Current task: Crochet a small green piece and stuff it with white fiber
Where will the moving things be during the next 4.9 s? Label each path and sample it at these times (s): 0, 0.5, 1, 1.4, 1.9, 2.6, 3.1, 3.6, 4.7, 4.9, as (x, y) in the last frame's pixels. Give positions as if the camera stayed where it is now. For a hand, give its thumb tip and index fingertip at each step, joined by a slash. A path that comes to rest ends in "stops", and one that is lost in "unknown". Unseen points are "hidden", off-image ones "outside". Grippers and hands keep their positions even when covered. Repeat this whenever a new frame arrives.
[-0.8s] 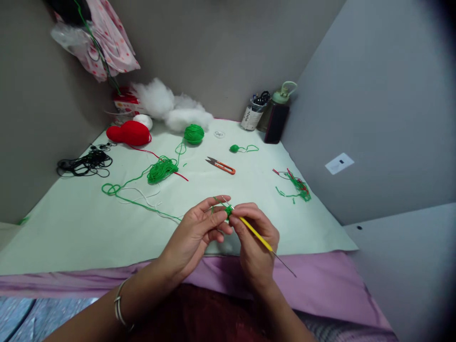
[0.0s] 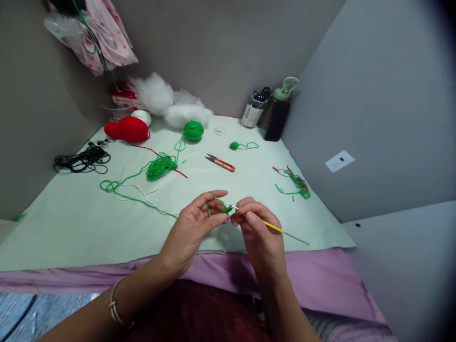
yellow-handled crochet hook: (269, 225) (269, 220) (268, 214) (266, 210) (280, 225) (279, 255) (263, 250) (270, 229) (282, 223) (283, 242)
small green crochet piece with working yarn: (228, 210) (229, 216) (231, 216) (229, 215) (228, 216) (226, 215) (230, 221) (234, 220) (231, 219) (229, 218)
left hand: (231, 212)/(227, 193) (233, 216)/(228, 191) (234, 213)/(230, 195) (232, 210)/(231, 200) (229, 211)/(230, 198) (225, 216)/(220, 189) (234, 216)/(231, 197) (237, 219)/(234, 197) (233, 216)/(233, 203) (233, 216)/(232, 199)
right hand: (244, 213)/(239, 214) (244, 214)/(237, 213) (249, 208)/(240, 209) (254, 205)/(243, 209) (255, 218)/(242, 217) (247, 236)/(234, 227) (239, 229)/(231, 221) (241, 219)/(232, 215) (260, 218)/(246, 217) (250, 230)/(238, 224)

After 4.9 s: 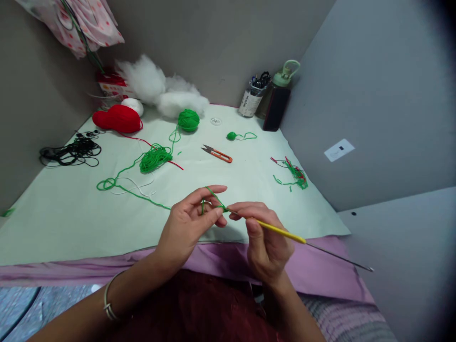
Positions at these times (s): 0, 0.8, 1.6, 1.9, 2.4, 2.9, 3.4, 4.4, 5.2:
yellow-handled crochet hook: (279, 231) (240, 247) (274, 205) (274, 239) (282, 220) (276, 224) (270, 205) (274, 210) (273, 211)
left hand: (228, 207)/(227, 190) (231, 205)/(231, 190) (230, 207)/(230, 192) (228, 209)/(228, 192) (228, 204)/(229, 189) (229, 204)/(232, 192) (231, 206)/(230, 193) (229, 204)/(228, 189) (234, 209)/(234, 197)
right hand: (245, 220)/(233, 215) (232, 215)/(223, 208) (257, 203)/(244, 205) (244, 223)/(232, 216) (252, 211)/(240, 208) (245, 211)/(236, 206) (255, 200)/(243, 202) (254, 208)/(241, 207) (248, 204)/(239, 203)

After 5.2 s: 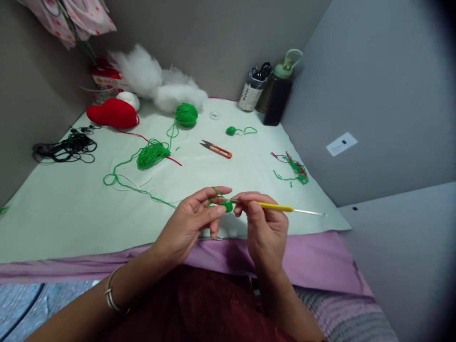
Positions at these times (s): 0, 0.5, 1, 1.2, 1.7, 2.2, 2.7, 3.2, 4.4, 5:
yellow-handled crochet hook: (273, 206) (277, 217) (274, 206) (270, 216) (268, 208) (275, 202) (249, 248) (264, 222) (276, 224) (271, 213)
right hand: (247, 200)/(237, 199) (250, 210)/(237, 206) (252, 203)/(241, 202) (238, 208)/(229, 203) (245, 200)/(236, 199) (257, 199)/(243, 201) (234, 218)/(224, 208) (237, 210)/(227, 204) (246, 214)/(234, 207) (244, 204)/(235, 201)

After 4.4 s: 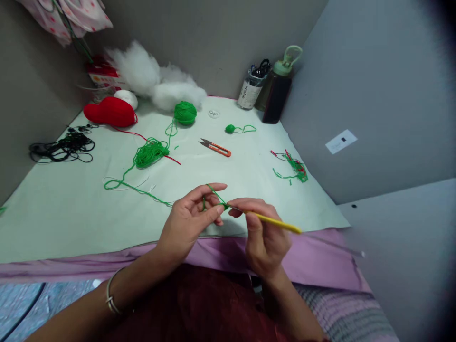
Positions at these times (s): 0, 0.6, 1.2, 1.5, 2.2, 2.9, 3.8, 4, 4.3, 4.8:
yellow-handled crochet hook: (276, 222) (271, 211) (272, 206) (274, 198) (276, 231) (278, 207) (274, 207) (274, 203) (275, 201) (244, 251)
right hand: (246, 212)/(233, 206) (243, 202)/(234, 199) (247, 198)/(238, 198) (259, 197)/(245, 200) (244, 219)/(234, 210) (258, 202)/(245, 203) (252, 201)/(243, 201) (250, 199)/(241, 199) (255, 198)/(245, 202) (231, 217)/(222, 210)

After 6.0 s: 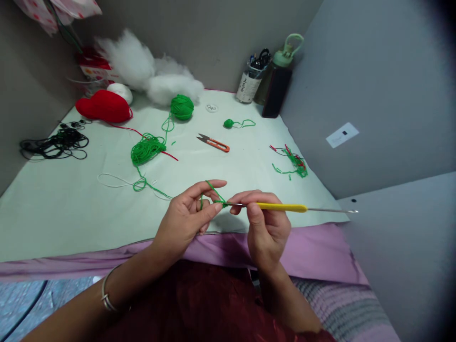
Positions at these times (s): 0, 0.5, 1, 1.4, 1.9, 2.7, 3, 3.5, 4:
yellow-handled crochet hook: (279, 207) (278, 220) (252, 236) (272, 201) (278, 202) (270, 206) (252, 233) (270, 200) (277, 211)
right hand: (249, 204)/(240, 203) (244, 208)/(233, 204) (234, 209)/(224, 203) (245, 197)/(236, 197) (253, 201)/(242, 202) (245, 199)/(235, 199) (233, 207)/(225, 201) (246, 197)/(237, 197) (247, 206)/(235, 205)

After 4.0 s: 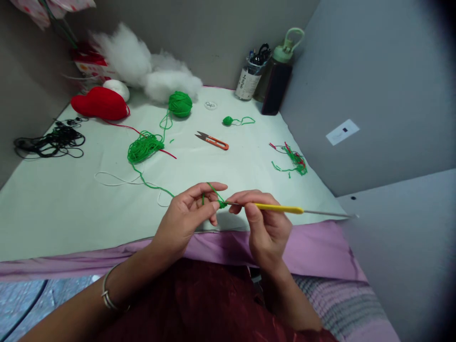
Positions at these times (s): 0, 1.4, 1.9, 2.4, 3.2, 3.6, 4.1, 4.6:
yellow-handled crochet hook: (276, 208) (265, 234) (273, 221) (282, 203) (274, 195) (278, 215) (279, 202) (277, 199)
left hand: (224, 201)/(227, 188) (228, 202)/(222, 178) (227, 198)/(224, 178) (225, 195)/(225, 181) (229, 204)/(223, 175) (225, 205)/(220, 177) stops
right hand: (246, 203)/(234, 203) (235, 212)/(225, 207) (242, 208)/(232, 202) (253, 198)/(242, 195) (253, 194)/(244, 199) (246, 208)/(233, 207) (256, 199)/(243, 200) (255, 197)/(242, 198)

